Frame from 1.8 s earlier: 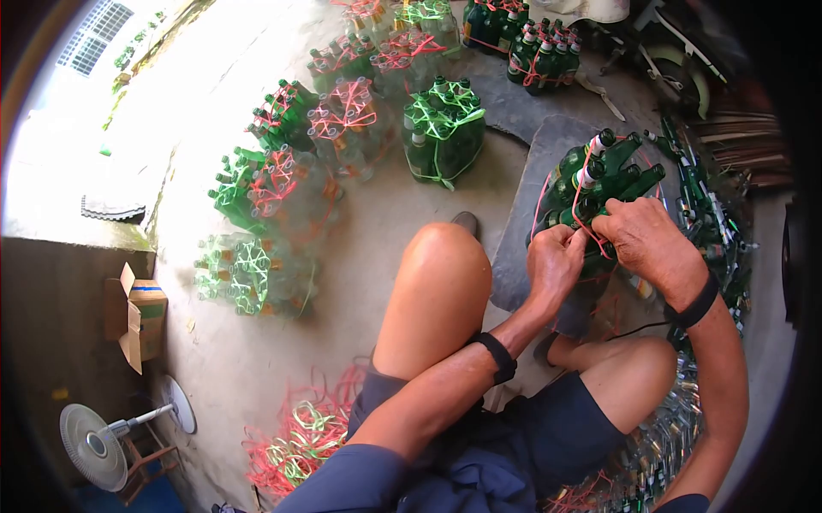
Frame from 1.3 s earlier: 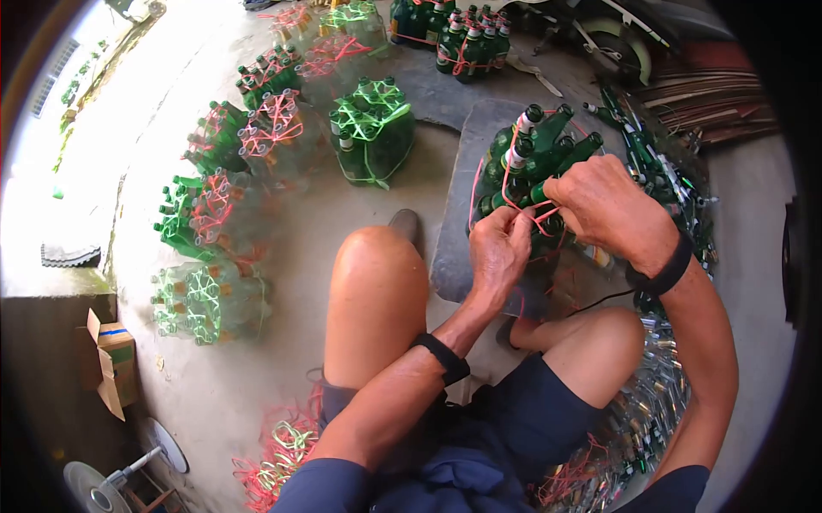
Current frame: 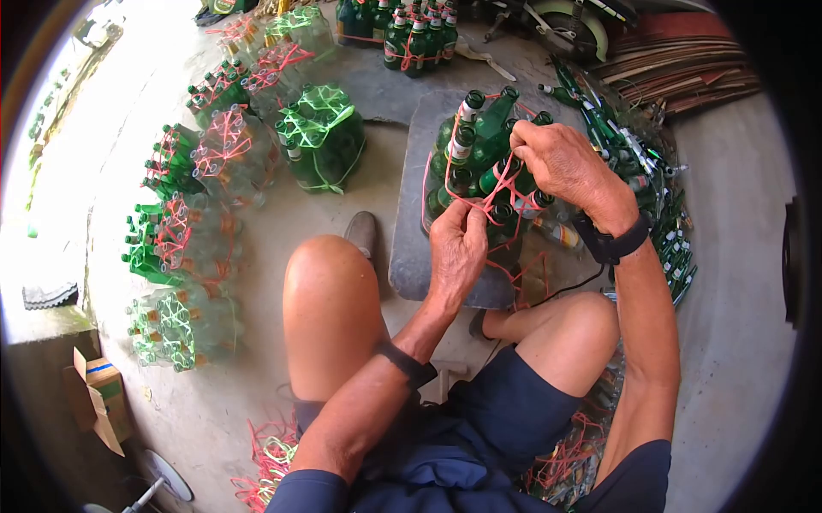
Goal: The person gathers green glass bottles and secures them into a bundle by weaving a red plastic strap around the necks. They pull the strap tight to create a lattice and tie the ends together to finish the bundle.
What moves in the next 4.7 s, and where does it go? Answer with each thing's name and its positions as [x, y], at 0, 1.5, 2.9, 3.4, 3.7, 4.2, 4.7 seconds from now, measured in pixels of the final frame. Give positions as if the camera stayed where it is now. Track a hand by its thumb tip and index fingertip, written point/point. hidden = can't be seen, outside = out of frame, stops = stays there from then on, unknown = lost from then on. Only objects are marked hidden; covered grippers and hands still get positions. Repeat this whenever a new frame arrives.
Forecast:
red plastic strap: [491, 199] [478, 199] [491, 192] [484, 191] [472, 190] stops
left hand: [479, 205]/[490, 207] [462, 204]/[462, 211] [462, 185]/[457, 189] [470, 154]/[465, 158] [451, 156]/[452, 155] [443, 161]/[435, 160] [446, 166]/[444, 172]
right hand: [518, 150]/[525, 145] [482, 207]/[510, 151] [495, 193]/[513, 175] [495, 191]/[513, 175] [497, 191]/[513, 175] [497, 192]/[515, 176] [498, 217]/[525, 200]

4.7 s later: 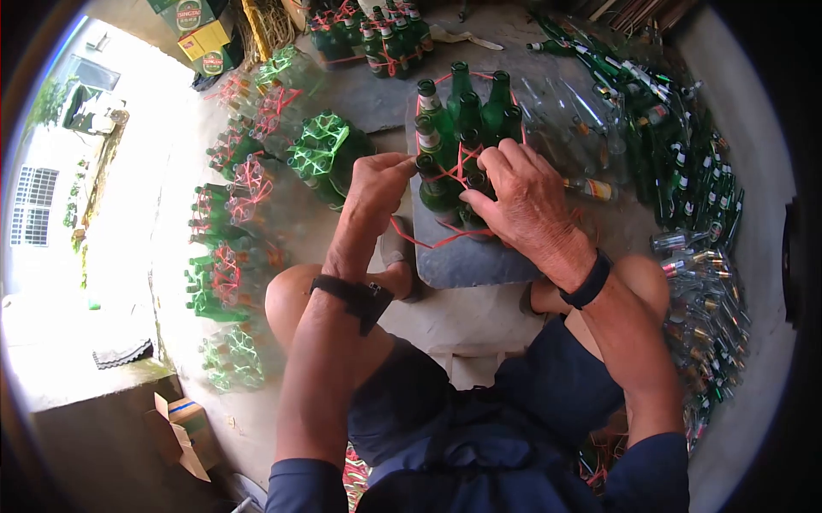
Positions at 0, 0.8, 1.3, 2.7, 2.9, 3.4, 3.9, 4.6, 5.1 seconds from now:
red plastic strap: [455, 171] [461, 173] [459, 173] [438, 170] [437, 168] [444, 167] [457, 160] [462, 154] [466, 152]
left hand: [419, 158]/[423, 164] [421, 167]/[428, 174] [419, 172]/[429, 173] [440, 154]/[442, 166] [441, 151]/[442, 161] [441, 150]/[442, 161] [436, 154]/[443, 163] stops
right hand: [473, 191]/[489, 166] [478, 189]/[494, 175] [483, 158]/[482, 149] [452, 157]/[444, 159] [453, 153]/[450, 155] [456, 152]/[469, 144] [476, 140]/[495, 135] [485, 128]/[496, 125] [484, 120]/[497, 120]

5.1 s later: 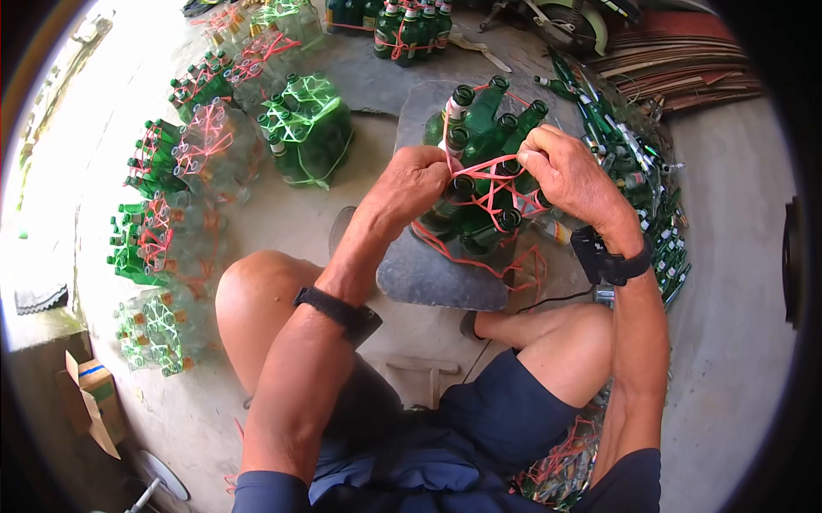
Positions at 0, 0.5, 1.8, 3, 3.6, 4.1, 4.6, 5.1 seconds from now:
bundle of green glass bottles: [479, 168] [479, 168] [479, 168] [479, 168] [485, 162] [462, 163] [459, 162] [472, 169]
red plastic strap: [489, 176] [486, 178] [474, 171] [473, 172] [485, 179] [501, 169] [498, 171] [516, 188]
left hand: [453, 171]/[456, 174] [448, 170]/[451, 182] [435, 155]/[431, 160] [433, 152]/[452, 120] [438, 163]/[448, 133] [468, 195]/[461, 171] [467, 196]/[461, 171] [503, 218]/[491, 195]
right hand: [525, 153]/[533, 156] [525, 153]/[528, 154] [488, 204]/[511, 160] [487, 225]/[520, 202] [511, 223]/[528, 211] [537, 176]/[536, 152] [503, 211]/[520, 200] [531, 213]/[540, 194]

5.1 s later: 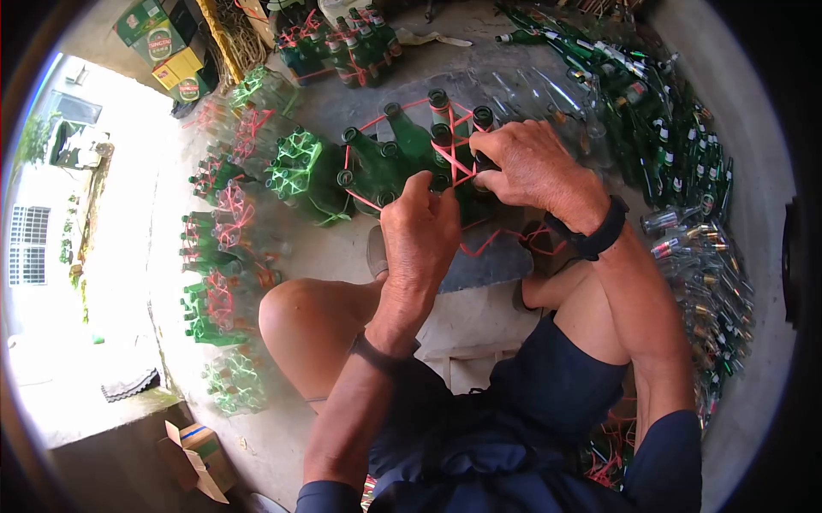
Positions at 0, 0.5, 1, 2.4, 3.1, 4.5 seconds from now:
red plastic strap: [451, 158] [458, 161] [460, 161] [449, 169] [442, 163] [443, 174]
left hand: [449, 190]/[433, 174] [451, 194]/[435, 192] [442, 179]/[434, 181] [441, 161]/[429, 162] [426, 168]/[425, 168] [425, 203]/[422, 201]
right hand: [485, 173]/[487, 151] [495, 173]/[488, 152] [492, 177]/[485, 155] [468, 169]/[473, 170] [468, 181]/[470, 185] [463, 177]/[463, 174]

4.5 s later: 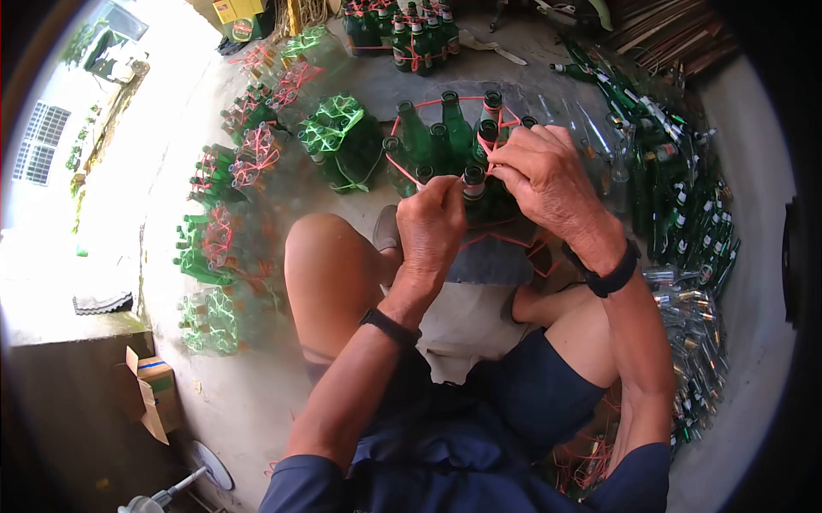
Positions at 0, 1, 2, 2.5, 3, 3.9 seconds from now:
red plastic strap: [483, 162] [487, 160] [485, 163] [485, 168] [452, 188] [449, 186]
left hand: [458, 184]/[455, 182] [460, 183]/[456, 183] [460, 182]/[456, 178] [458, 195]/[455, 193] [455, 193]/[459, 204] [451, 195]/[459, 213]
right hand: [502, 169]/[502, 166] outside/[622, 505] [710, 84]/[710, 95] [551, 175]/[554, 170] [469, 169]/[456, 171] [462, 179]/[465, 177]

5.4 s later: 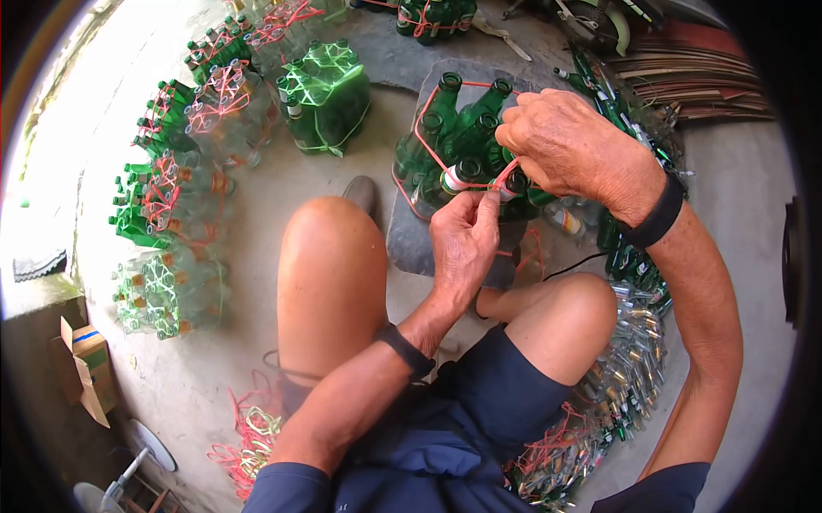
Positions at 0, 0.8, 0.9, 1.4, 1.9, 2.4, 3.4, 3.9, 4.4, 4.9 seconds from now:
red plastic strap: [497, 183] [499, 174] [499, 173] [492, 170] [489, 171] [488, 174] [481, 181] stops
left hand: [493, 191]/[498, 207] [489, 190]/[500, 196] [491, 191]/[501, 196] [489, 188]/[503, 194] [487, 193]/[499, 199] [485, 200]/[494, 212] [472, 211]/[483, 212] [461, 206]/[470, 210] [463, 191]/[469, 202] [463, 201]/[463, 210]
right hand: [529, 154]/[531, 148] [512, 112]/[516, 110] [508, 112]/[514, 108] [488, 103]/[495, 102] [488, 112]/[486, 111] [491, 111]/[488, 113] [511, 183]/[510, 178] [499, 191]/[510, 183] [496, 187]/[511, 186] [497, 182]/[508, 184]

